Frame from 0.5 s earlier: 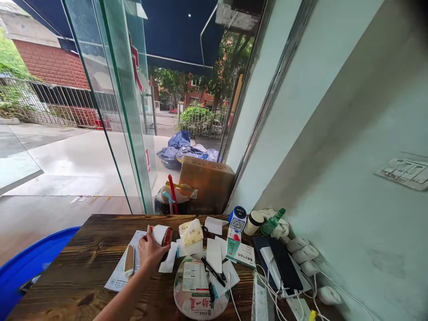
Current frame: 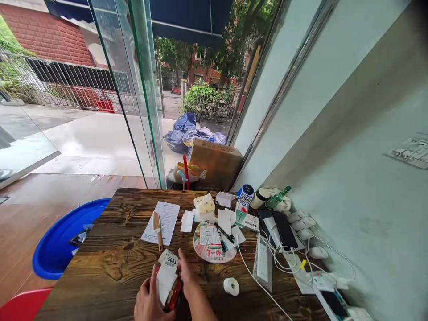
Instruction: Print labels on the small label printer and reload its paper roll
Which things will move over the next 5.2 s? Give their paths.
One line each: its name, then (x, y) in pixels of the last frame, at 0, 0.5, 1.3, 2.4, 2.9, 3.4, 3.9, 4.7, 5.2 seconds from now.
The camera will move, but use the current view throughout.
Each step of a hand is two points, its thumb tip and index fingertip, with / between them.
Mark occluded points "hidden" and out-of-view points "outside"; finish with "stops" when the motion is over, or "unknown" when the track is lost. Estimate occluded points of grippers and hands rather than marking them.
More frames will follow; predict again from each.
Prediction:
black and orange label printer: (169, 282) (171, 281) (166, 305) (161, 307) (161, 309) (161, 310) (160, 313) (163, 311) (163, 311)
strip of blank white labels: hidden hidden hidden (169, 260) (168, 260) (166, 261) (166, 263) (165, 262) (158, 254)
printed number labels: (168, 267) (175, 267) (168, 288) hidden hidden hidden hidden hidden hidden
left hand: (166, 305)/(153, 266) (162, 302)/(159, 276) (156, 311)/(159, 306) (168, 270)/(165, 271) (169, 267)/(162, 274) (166, 270)/(169, 268) (168, 270)/(169, 269) (165, 269)/(164, 271) (159, 249)/(157, 253)
right hand: (178, 247)/(166, 261) (176, 256)/(175, 255) (179, 295)/(179, 291) (172, 273)/(176, 269) (172, 274)/(176, 271) (169, 276)/(173, 270) (171, 277)/(174, 272) (175, 270)/(174, 270) (176, 275)/(174, 272)

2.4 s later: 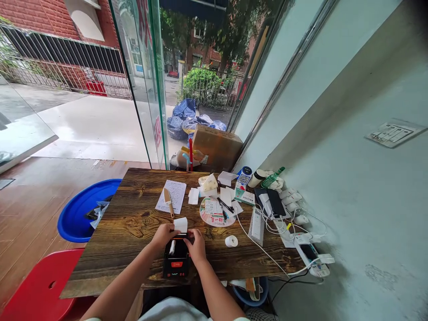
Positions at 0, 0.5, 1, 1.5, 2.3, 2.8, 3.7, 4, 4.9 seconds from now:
strip of blank white labels: (181, 226) (179, 226) (178, 226) (178, 228) (176, 228) (171, 221) (165, 233) (169, 232) (156, 226)
left hand: (180, 232)/(177, 233) (181, 230)/(175, 236) (179, 232)/(181, 232) (180, 232)/(180, 233) (178, 232)/(176, 234) (172, 217)/(170, 221) (172, 243)/(177, 232) (174, 245)/(177, 234) (152, 222)/(149, 218)

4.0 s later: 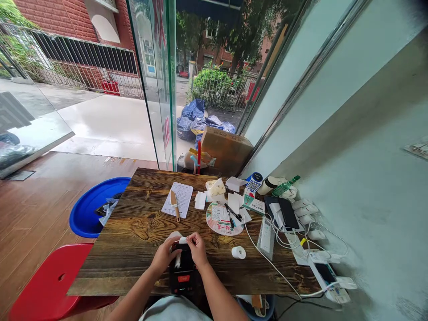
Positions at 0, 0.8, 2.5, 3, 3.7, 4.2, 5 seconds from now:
black and orange label printer: (183, 270) (186, 281) stops
strip of blank white labels: (174, 236) (162, 230) (183, 242) (178, 249) (172, 258) (167, 275) (157, 273)
printed number labels: hidden hidden hidden hidden hidden (200, 234) (200, 256)
left hand: (179, 250)/(182, 239) (158, 226)/(155, 220) (182, 258)/(179, 227) unknown

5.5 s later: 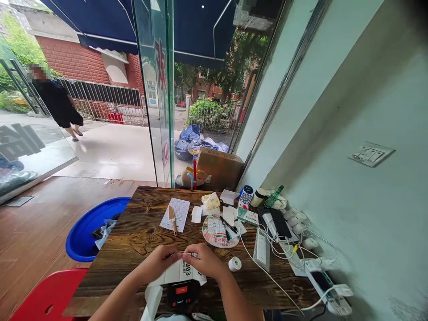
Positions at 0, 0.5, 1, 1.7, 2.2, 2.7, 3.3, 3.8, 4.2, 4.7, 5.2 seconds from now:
white label paper roll: (235, 264) (235, 264) (235, 264) (235, 264) (235, 264) (229, 259) (203, 255) (208, 257) (209, 259) (209, 255) (208, 255)
strip of blank white labels: (157, 287) (170, 285) (151, 253) (184, 248) (188, 226) (194, 218) stops
printed number labels: (191, 270) (196, 276) (237, 251) (249, 242) stops
left hand: (182, 253)/(170, 263) (189, 254)/(175, 266) (157, 228)/(152, 239) (181, 228)/(182, 233) (188, 225)/(187, 224) (197, 222)/(194, 219) (197, 256)/(199, 249) (199, 261)/(206, 255) (204, 259)/(206, 262) (202, 258)/(207, 253) (202, 256)/(204, 256)
right hand: (182, 256)/(180, 261) (187, 259)/(184, 267) (230, 235)/(235, 243) (187, 248)/(185, 256) (212, 228)/(213, 227) (226, 258)/(230, 256) (199, 268)/(202, 245) (204, 268)/(207, 239) (205, 271)/(207, 242) (207, 266)/(208, 237) (208, 266)/(207, 237)

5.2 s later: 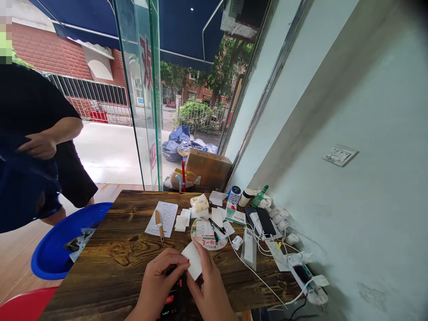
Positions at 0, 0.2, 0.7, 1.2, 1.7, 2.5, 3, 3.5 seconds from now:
white label paper roll: (193, 261) (192, 260) (190, 262) (192, 264) (192, 266) (190, 276) (188, 276) (185, 274)
left hand: (187, 263)/(189, 262) (187, 261)/(188, 257) (182, 261)/(187, 261) (184, 262)/(188, 263) (185, 268)/(189, 265) (184, 263)/(188, 268) (185, 263)/(185, 270) (181, 264)/(180, 270)
right hand: (193, 272)/(193, 241) (193, 272)/(192, 240) (193, 275)/(192, 243) (197, 278)/(193, 244) (194, 277)/(193, 245) (190, 263)/(184, 255) (189, 261)/(182, 257) (188, 262)/(180, 256)

